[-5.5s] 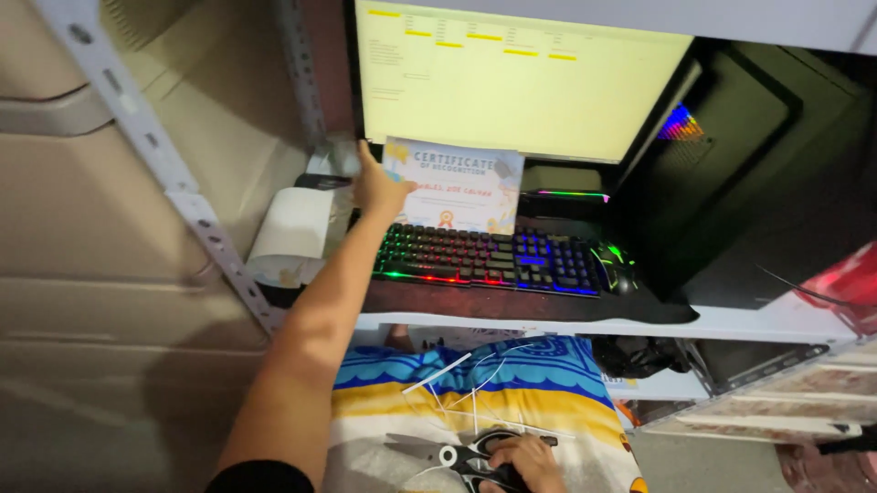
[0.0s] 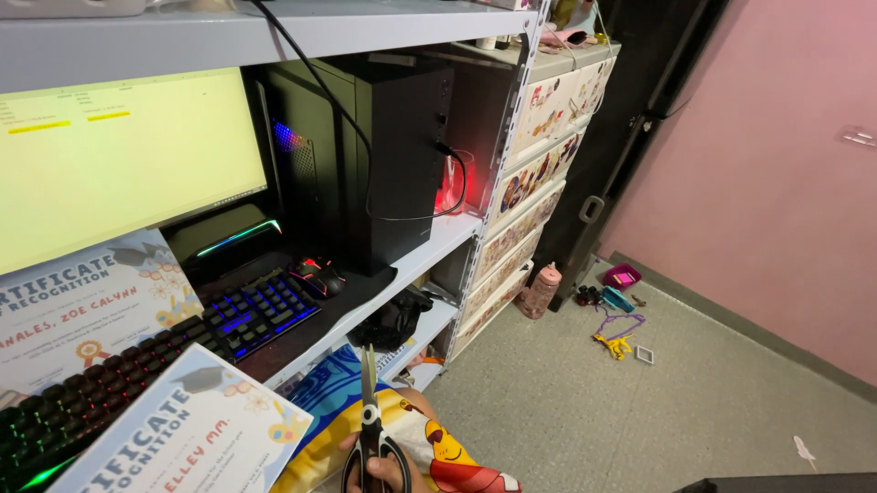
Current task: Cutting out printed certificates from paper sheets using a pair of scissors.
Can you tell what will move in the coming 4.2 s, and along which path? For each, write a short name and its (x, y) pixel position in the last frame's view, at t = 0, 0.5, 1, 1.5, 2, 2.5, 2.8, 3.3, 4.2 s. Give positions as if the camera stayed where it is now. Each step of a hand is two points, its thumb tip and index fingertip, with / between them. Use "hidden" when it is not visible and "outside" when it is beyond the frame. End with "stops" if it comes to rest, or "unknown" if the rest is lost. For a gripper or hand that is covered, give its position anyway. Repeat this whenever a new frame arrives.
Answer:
certificate printed "Bolaños, Elley MM.": hidden hidden (122, 459) outside outside stops
black-and-white handled scissors: hidden hidden (361, 458) (326, 484) (331, 488) outside stops

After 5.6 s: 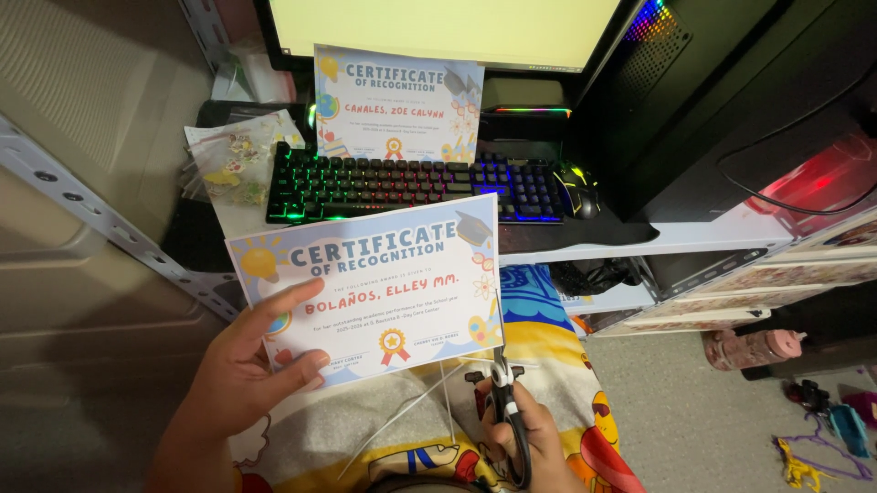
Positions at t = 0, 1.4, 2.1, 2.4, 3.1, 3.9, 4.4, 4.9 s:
certificate printed "Bolaños, Elley MM.": (373, 292) (380, 304) (389, 313) (390, 313) (395, 326) (402, 333) (403, 334) (406, 348)
black-and-white handled scissors: (502, 373) (504, 374) (509, 385) (508, 388) (514, 401) (521, 405) (521, 405) (525, 435)
left hand: (324, 358)/(319, 291) (328, 371)/(325, 305) (329, 380)/(330, 315) (329, 379)/(331, 316) (332, 386)/(335, 324) (335, 395)/(342, 333) (335, 394)/(341, 333) (336, 403)/(346, 339)
right hand: (501, 424)/(476, 390) (487, 415)/(482, 385) (489, 412)/(486, 384) (485, 411)/(485, 374) (490, 409)/(487, 365) (494, 406)/(496, 359) (492, 402)/(491, 365) (501, 411)/(505, 351)

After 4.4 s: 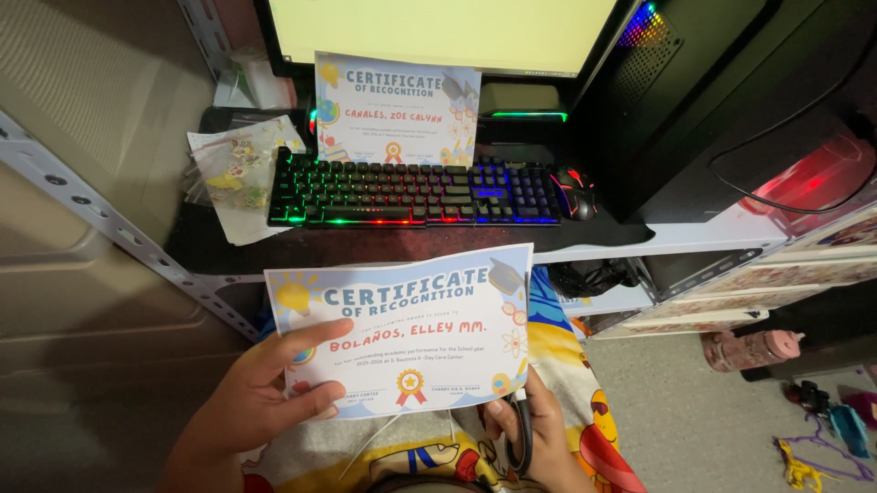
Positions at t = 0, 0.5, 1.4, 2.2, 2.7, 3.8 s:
certificate printed "Bolaños, Elley MM.": (403, 334) (406, 347) (409, 355) (403, 414) (460, 340) (387, 271)
black-and-white handled scissors: (519, 403) (524, 432) (522, 445) (528, 351) (561, 334) (500, 370)
left hand: (337, 393)/(342, 333) (337, 402)/(347, 339) (337, 409)/(350, 349) (360, 359)/(367, 290) (432, 394)/(422, 324) (372, 344)/(356, 293)
right hand: (491, 401)/(490, 364) (500, 408)/(503, 350) (492, 412)/(506, 348) (492, 412)/(497, 359) (505, 361)/(528, 334) (502, 431)/(472, 374)

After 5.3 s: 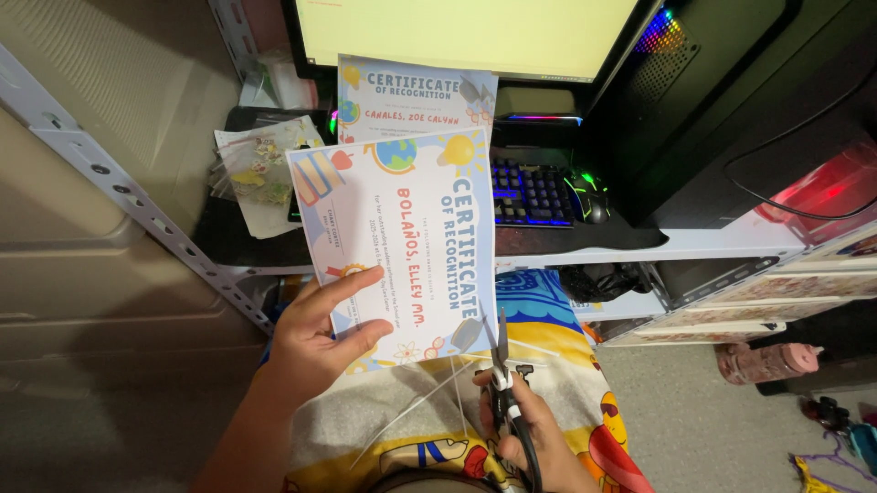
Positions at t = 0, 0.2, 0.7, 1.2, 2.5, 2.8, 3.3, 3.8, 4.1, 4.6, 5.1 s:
certificate printed "Bolaños, Elley MM.": (400, 251) (400, 251) (398, 252) (395, 254) (394, 255) (395, 257) (393, 258) (401, 267) (408, 273) (407, 270) (411, 300)
left hand: (384, 328)/(374, 277) (383, 329)/(373, 277) (382, 333)/(371, 281) (379, 335)/(368, 283) (378, 335)/(366, 276) (379, 333)/(367, 274) (378, 334)/(367, 276) (382, 339)/(372, 280) (388, 344)/(380, 285) (387, 342)/(378, 288) (382, 342)/(377, 311)
right hand: (506, 444)/(473, 384) (506, 442)/(472, 385) (503, 437)/(472, 383) (502, 438)/(472, 384) (497, 427)/(473, 385) (496, 426)/(473, 385) (494, 426)/(474, 385) (496, 427)/(475, 388) (494, 420)/(474, 380) (490, 419)/(478, 381) (486, 435)/(478, 405)

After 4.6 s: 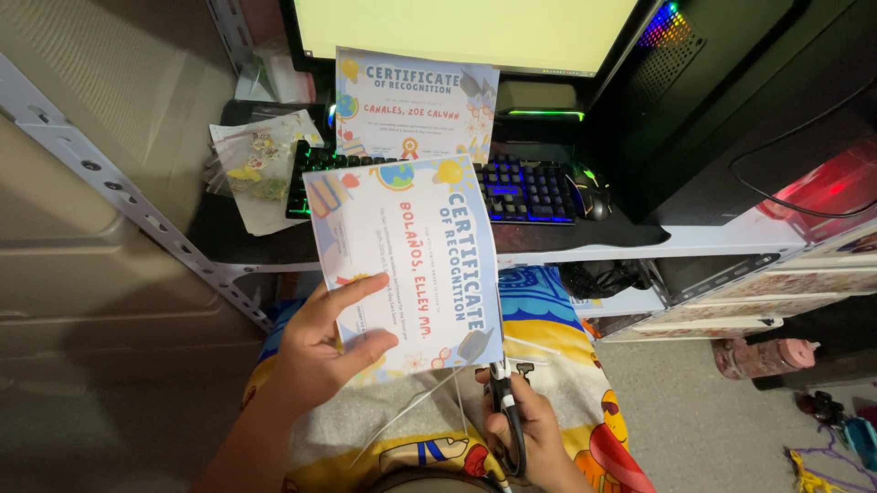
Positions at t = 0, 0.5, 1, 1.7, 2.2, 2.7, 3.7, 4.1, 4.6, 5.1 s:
certificate printed "Bolaños, Elley MM.": (407, 268) (411, 299) (416, 295) (422, 300) (421, 299) (425, 303) (431, 314) (432, 317) (440, 328) (440, 328)
black-and-white handled scissors: (500, 370) (508, 391) (503, 392) (504, 391) (500, 403) (506, 418) (505, 431) (510, 437) (510, 447) (504, 449)
left hand: (387, 342)/(378, 287) (382, 342)/(377, 311) (385, 335)/(380, 297) (391, 345)/(388, 304) (390, 343)/(387, 302) (393, 345)/(390, 302) (399, 355)/(399, 312) (399, 357)/(399, 311) (403, 365)/(406, 321) (406, 366)/(406, 319)
right hand: (492, 420)/(479, 381) (487, 436)/(479, 405) (491, 427)/(468, 404) (489, 420)/(477, 389) (483, 420)/(468, 400) (488, 420)/(472, 379) (484, 404)/(477, 368) (484, 412)/(488, 351) (476, 407)/(492, 346) (475, 406)/(492, 350)

